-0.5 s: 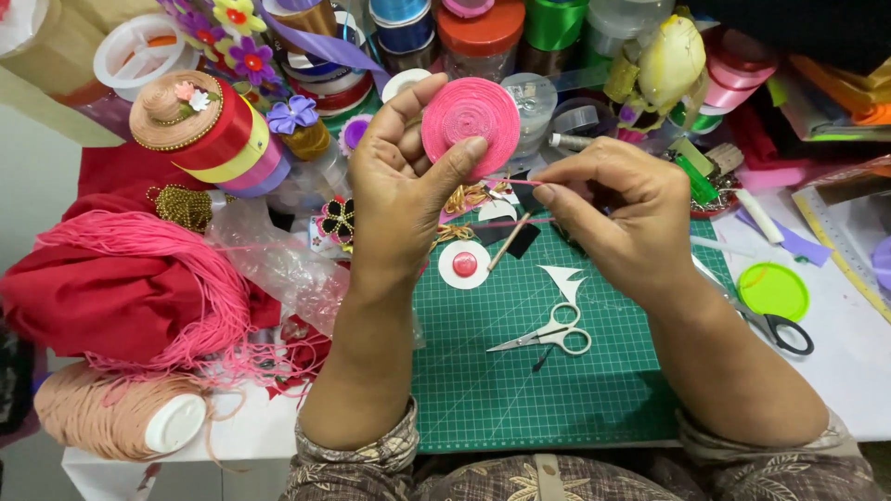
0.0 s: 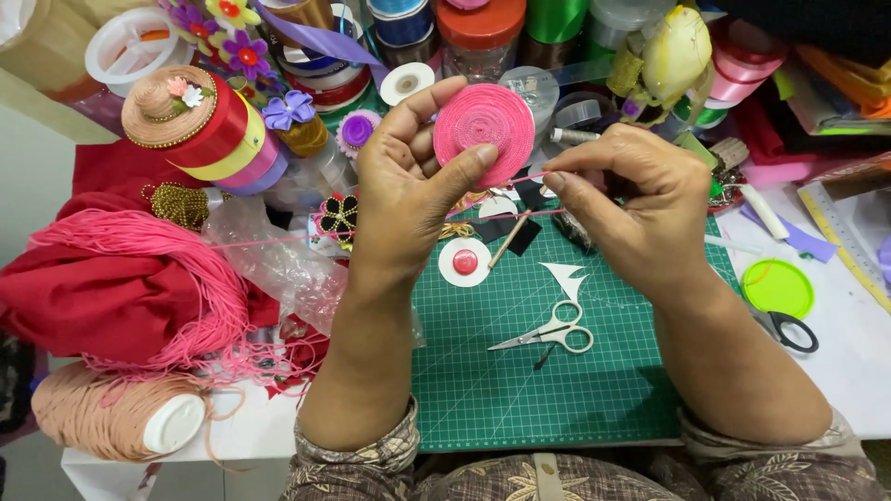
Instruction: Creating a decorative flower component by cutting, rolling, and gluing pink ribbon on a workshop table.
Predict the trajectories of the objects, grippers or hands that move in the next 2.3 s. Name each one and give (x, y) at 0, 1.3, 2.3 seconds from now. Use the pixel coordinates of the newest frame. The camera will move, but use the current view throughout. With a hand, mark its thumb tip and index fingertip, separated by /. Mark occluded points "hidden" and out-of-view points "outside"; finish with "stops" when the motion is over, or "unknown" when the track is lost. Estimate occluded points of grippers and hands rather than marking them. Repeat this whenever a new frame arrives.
pink coiled cord disc: (483, 135) (502, 151) (501, 149)
pink cord strand: (535, 177) (546, 186) (535, 202)
left hand: (494, 150)/(463, 85) (508, 166)/(491, 99) (510, 162)/(468, 88)
right hand: (545, 168)/(551, 172) (544, 165)/(562, 173) (529, 188)/(554, 190)

